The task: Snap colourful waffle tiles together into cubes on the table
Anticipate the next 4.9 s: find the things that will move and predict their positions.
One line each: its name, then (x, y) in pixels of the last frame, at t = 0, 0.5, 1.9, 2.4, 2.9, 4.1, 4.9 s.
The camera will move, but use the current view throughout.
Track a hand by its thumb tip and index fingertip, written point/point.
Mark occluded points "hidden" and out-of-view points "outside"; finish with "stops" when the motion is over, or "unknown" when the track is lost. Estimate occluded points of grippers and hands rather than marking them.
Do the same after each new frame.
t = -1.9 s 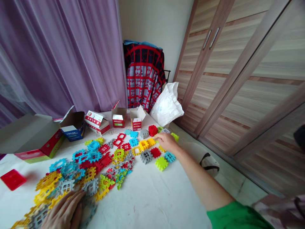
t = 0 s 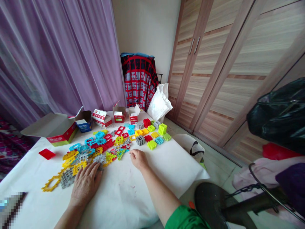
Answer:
right hand: (132, 155)/(127, 154) (174, 119)/(171, 118) (151, 135)/(151, 143) (131, 164)/(137, 166) (120, 160)/(124, 162) (122, 160)/(128, 163) (125, 156)/(131, 163)

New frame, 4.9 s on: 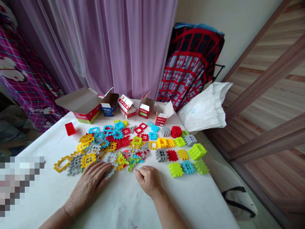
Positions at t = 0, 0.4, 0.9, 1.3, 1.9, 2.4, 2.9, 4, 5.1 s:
small grey waffle tile: hidden hidden hidden hidden (109, 172) (129, 172) (135, 174) (175, 135) (205, 140)
left hand: (108, 179)/(111, 166) (105, 169)/(109, 162) (102, 164)/(104, 154) (102, 165)/(102, 156) (108, 172)/(109, 171) (126, 174)/(123, 176) (125, 173)/(124, 174) (124, 175)/(125, 174) (119, 173)/(122, 172)
right hand: (136, 169)/(141, 180) (136, 168)/(140, 180) (137, 171)/(141, 182) (137, 171)/(142, 182) (137, 173)/(137, 175) (131, 179)/(134, 163) (129, 179)/(135, 166) (171, 135)/(177, 133) (201, 139)/(207, 136)

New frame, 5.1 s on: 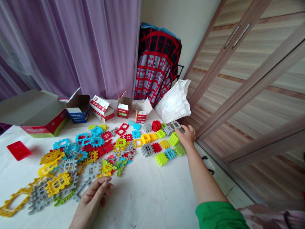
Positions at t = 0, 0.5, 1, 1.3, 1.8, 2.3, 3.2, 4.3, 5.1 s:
small grey waffle tile: (180, 128) (173, 126) (171, 127) (170, 128) (167, 129) (168, 128) (169, 123) (168, 127) (169, 119)
right hand: (177, 129)/(180, 125) (170, 128)/(174, 125) (171, 129)/(175, 126) (173, 128)/(171, 128) (168, 129)/(170, 129) (168, 128)/(171, 128) (172, 122)/(172, 124) (171, 129)/(170, 130) (170, 125)/(169, 124)

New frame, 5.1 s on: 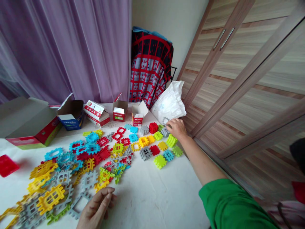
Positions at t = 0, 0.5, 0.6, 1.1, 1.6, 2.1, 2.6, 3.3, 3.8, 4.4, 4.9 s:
small grey waffle tile: (165, 121) (161, 124) (153, 127) (118, 147) (113, 155) (113, 155) (113, 154) (111, 153) (124, 143) (167, 127) (167, 130)
right hand: (167, 126)/(166, 125) (162, 129)/(161, 130) (155, 133)/(154, 134) (120, 148)/(119, 150) (107, 163)/(116, 154) (118, 157)/(113, 150) (115, 159)/(113, 150) (110, 159)/(114, 151) (122, 148)/(128, 142) (165, 128)/(170, 129) (165, 130)/(171, 130)

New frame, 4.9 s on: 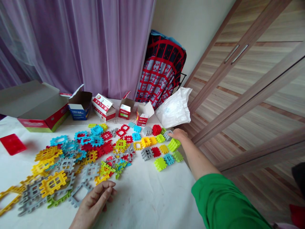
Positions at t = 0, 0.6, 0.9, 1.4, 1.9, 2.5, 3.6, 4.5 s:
left hand: (110, 187)/(113, 186) (112, 187)/(114, 186) (112, 188)/(114, 186) (112, 188)/(115, 186) (111, 187)/(114, 185) (80, 183)/(87, 182) (91, 184)/(92, 182) (90, 182)/(90, 180)
right hand: (168, 134)/(173, 135) (167, 135)/(173, 136) (168, 134)/(173, 136) (167, 134)/(172, 135) (175, 114)/(174, 115) (107, 173)/(103, 176) (112, 172)/(108, 175) (151, 135)/(147, 127)

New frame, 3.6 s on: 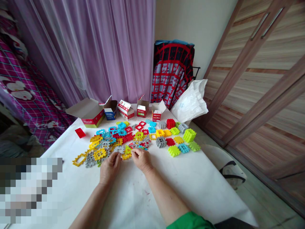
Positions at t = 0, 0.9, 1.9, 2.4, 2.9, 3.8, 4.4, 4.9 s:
right hand: (133, 152)/(130, 154) (165, 128)/(162, 122) (164, 128)/(158, 123) (165, 129)/(158, 124) (165, 129)/(158, 124) (162, 139)/(160, 140) (168, 129)/(166, 128) (167, 128)/(166, 129)

